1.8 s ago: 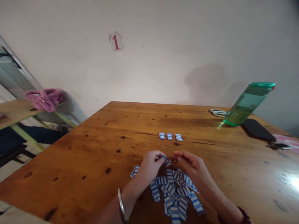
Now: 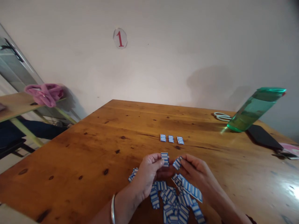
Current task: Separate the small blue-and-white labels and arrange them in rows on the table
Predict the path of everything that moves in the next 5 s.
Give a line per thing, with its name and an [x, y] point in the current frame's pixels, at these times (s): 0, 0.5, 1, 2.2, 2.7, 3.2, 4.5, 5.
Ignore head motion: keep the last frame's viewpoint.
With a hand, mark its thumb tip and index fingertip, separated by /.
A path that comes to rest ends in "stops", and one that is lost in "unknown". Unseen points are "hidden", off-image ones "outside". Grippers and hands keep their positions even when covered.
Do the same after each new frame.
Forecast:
stack of blue-and-white labels: [165, 159] [173, 168] [173, 168] [171, 167] [167, 162] [172, 166] [174, 161] [173, 162]
blue-and-white label: [178, 162] [174, 168] [175, 168] [176, 164] [178, 164] [176, 163] hidden hidden
left hand: [167, 160]/[170, 158] [176, 169]/[181, 171] [179, 169]/[183, 172] [176, 168]/[175, 168] [168, 162]/[167, 164] [179, 167]/[174, 168] [175, 166]/[171, 167] [174, 164]/[172, 168]
right hand: [177, 160]/[176, 166] [176, 164]/[180, 170] [176, 164]/[180, 170] [178, 158]/[183, 165] [181, 159]/[184, 164] [178, 160]/[182, 165] [174, 163]/[175, 174] [173, 164]/[175, 176]

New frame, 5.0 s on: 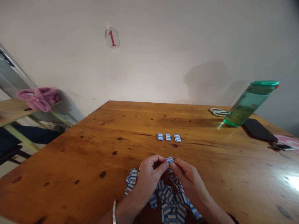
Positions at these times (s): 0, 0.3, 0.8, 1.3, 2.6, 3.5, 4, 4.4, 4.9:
stack of blue-and-white labels: [170, 161] [169, 161] [170, 161] [170, 161] [148, 147] [150, 148] [151, 149] [154, 151] [158, 155]
blue-and-white label: hidden hidden hidden hidden hidden hidden [171, 167] [174, 164] [173, 161]
left hand: [171, 163]/[169, 167] [171, 163]/[169, 169] [171, 162]/[170, 168] [170, 163]/[172, 165] [151, 146]/[149, 147] [151, 147]/[150, 148] [153, 148]/[150, 149] [156, 150]/[153, 152] [161, 154]/[158, 156]
right hand: [170, 163]/[172, 175] [170, 163]/[172, 173] [170, 163]/[173, 174] [171, 164]/[172, 173] [170, 173]/[165, 174] [182, 188]/[170, 178] [172, 162]/[173, 170] [175, 160]/[173, 155] [176, 157]/[175, 156]

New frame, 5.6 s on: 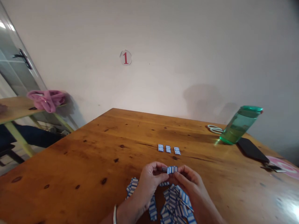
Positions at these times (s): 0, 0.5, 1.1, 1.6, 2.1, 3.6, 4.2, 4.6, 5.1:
stack of blue-and-white labels: [166, 170] [166, 171] [166, 169] [170, 172] [172, 173] [172, 171] [151, 155] [151, 156] [149, 154]
left hand: [171, 176]/[167, 169] [169, 174]/[167, 173] [168, 170]/[167, 171] [173, 170]/[175, 176] [175, 171]/[176, 179] [175, 172]/[177, 178] [151, 157]/[150, 155] [151, 158]/[150, 156] [149, 156]/[148, 154]
right hand: [174, 172]/[177, 176] [172, 173]/[173, 180] [179, 167]/[180, 173] [174, 170]/[178, 179] [175, 170]/[180, 179] [174, 171]/[178, 180] [187, 189]/[176, 193] unknown

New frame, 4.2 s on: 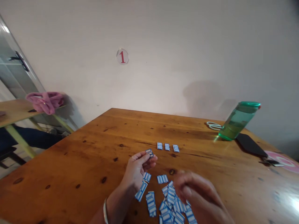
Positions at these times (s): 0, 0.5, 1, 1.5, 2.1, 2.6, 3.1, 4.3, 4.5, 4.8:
stack of blue-and-white labels: [149, 153] [150, 154] [148, 152] [141, 147] [141, 147] [141, 148] [142, 147] [160, 164] stops
left hand: [149, 155]/[148, 153] [149, 156]/[148, 154] [147, 154]/[146, 152] [141, 150]/[140, 149] [141, 149]/[139, 148] [141, 149]/[140, 147] [141, 150]/[140, 148] [161, 160]/[161, 165] [163, 163]/[163, 166] [163, 163]/[163, 170]

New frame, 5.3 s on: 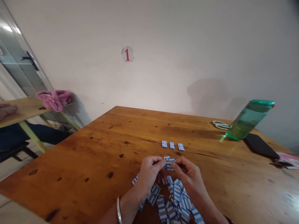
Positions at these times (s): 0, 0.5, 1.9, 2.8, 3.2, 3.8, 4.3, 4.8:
stack of blue-and-white labels: [168, 163] [169, 164] [170, 164] [168, 163] [169, 161] [158, 156] [160, 157] [161, 157]
left hand: [169, 159]/[170, 168] [169, 161]/[170, 169] [172, 161]/[170, 170] [169, 163]/[169, 169] [172, 163]/[172, 163] [160, 154]/[158, 158] [162, 156]/[160, 160] [162, 156]/[160, 160]
right hand: [171, 162]/[173, 169] [172, 162]/[174, 169] [171, 162]/[176, 169] [169, 164]/[170, 170] [169, 164]/[170, 169] [172, 175]/[168, 174] [171, 180]/[166, 178] [171, 182]/[166, 182]

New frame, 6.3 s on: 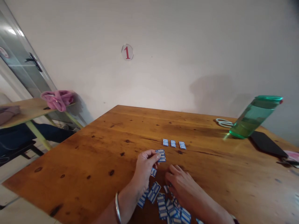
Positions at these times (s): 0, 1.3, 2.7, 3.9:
stack of blue-and-white labels: [161, 156] [166, 161] [170, 164] [159, 154]
left hand: [162, 154]/[160, 159] [166, 159]/[165, 164] [171, 164]/[171, 169] [158, 153]/[158, 156]
right hand: [172, 185]/[168, 185] [174, 159]/[178, 166] [172, 163]/[177, 170] [186, 194]/[175, 192]

